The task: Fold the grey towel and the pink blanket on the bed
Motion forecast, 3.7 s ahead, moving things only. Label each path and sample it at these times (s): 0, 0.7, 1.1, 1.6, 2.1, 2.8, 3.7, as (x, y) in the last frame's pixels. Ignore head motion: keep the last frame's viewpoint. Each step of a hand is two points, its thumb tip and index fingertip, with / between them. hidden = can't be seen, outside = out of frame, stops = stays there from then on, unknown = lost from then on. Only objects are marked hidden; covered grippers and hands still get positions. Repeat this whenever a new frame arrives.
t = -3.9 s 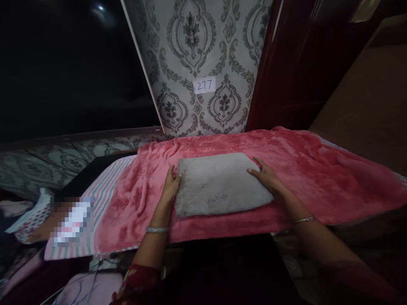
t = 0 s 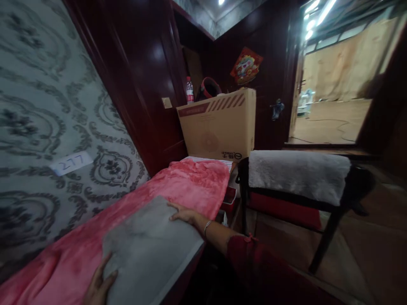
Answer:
grey towel: (149, 252) (162, 251) (162, 252) (162, 255) (160, 254) (163, 253) (159, 252)
left hand: (116, 267)/(113, 255) (130, 274)/(121, 256) (154, 269)/(140, 255) (161, 284)/(150, 263) (157, 298)/(153, 280) (143, 247)/(132, 239) (141, 248)/(132, 239)
right hand: (169, 222)/(166, 204) (172, 224)/(170, 209) (132, 243)/(123, 236) (117, 259)/(110, 253) (122, 271)/(110, 265) (150, 231)/(144, 222) (163, 269)/(150, 263)

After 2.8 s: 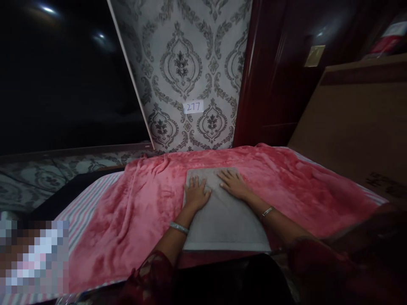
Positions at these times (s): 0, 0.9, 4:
left hand: (210, 191)/(205, 179) (208, 190)/(205, 179) outside
right hand: (219, 184)/(216, 174) (221, 221)/(212, 206) unknown

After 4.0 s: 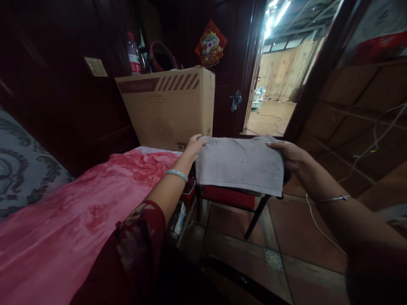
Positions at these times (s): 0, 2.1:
grey towel: (239, 161) (239, 171)
left hand: (207, 143)/(203, 134) outside/(34, 281)
right hand: (265, 147)/(265, 142) (224, 178)/(216, 161)

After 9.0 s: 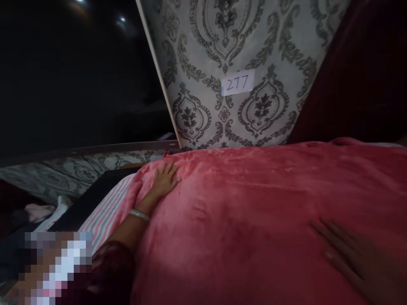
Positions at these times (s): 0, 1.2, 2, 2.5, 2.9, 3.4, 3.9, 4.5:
pink blanket: (261, 216) (277, 193) (280, 189) (285, 186) (282, 186) (290, 187) (276, 187) (274, 184)
left hand: (174, 174)/(172, 165) (283, 186)/(278, 174) (283, 185)/(279, 173) (282, 185)/(278, 173) (282, 184)/(277, 173) (282, 185)/(278, 174) (281, 186)/(277, 175) (274, 190)/(272, 179)

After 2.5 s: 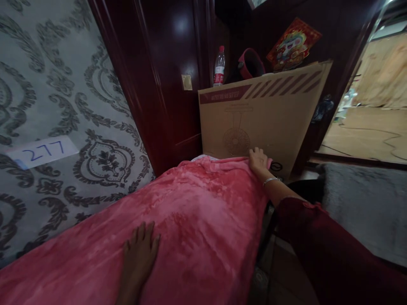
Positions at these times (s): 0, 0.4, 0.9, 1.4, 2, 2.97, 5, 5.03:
pink blanket: (156, 237) (155, 238) (153, 240) (150, 244) (153, 237) (155, 239) (160, 238) (161, 238)
left hand: (154, 237)/(152, 224) (154, 237)/(152, 225) (153, 238)/(151, 225) (153, 240)/(151, 227) (152, 247)/(151, 233) (152, 250)/(151, 236) (151, 243)/(149, 233) (151, 243)/(149, 233)
right hand: (249, 160)/(248, 157) (235, 169)/(237, 172) (201, 216)/(203, 217) (198, 175)/(199, 176) (191, 160)/(191, 155) (182, 175)/(187, 178) unknown

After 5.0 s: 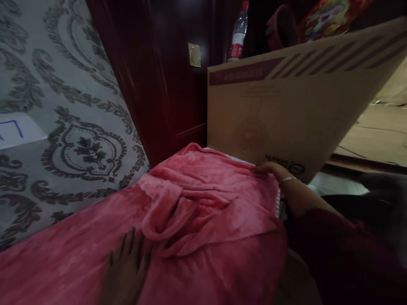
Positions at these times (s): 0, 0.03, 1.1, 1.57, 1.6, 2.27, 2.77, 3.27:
pink blanket: (153, 246) (153, 246) (150, 260) (136, 279) (136, 280) (113, 298) outside outside
left hand: (141, 253)/(140, 238) (141, 253)/(140, 237) (155, 244)/(154, 237) outside/(254, 282) outside/(252, 280) (229, 304)/(245, 271) outside/(251, 292) outside

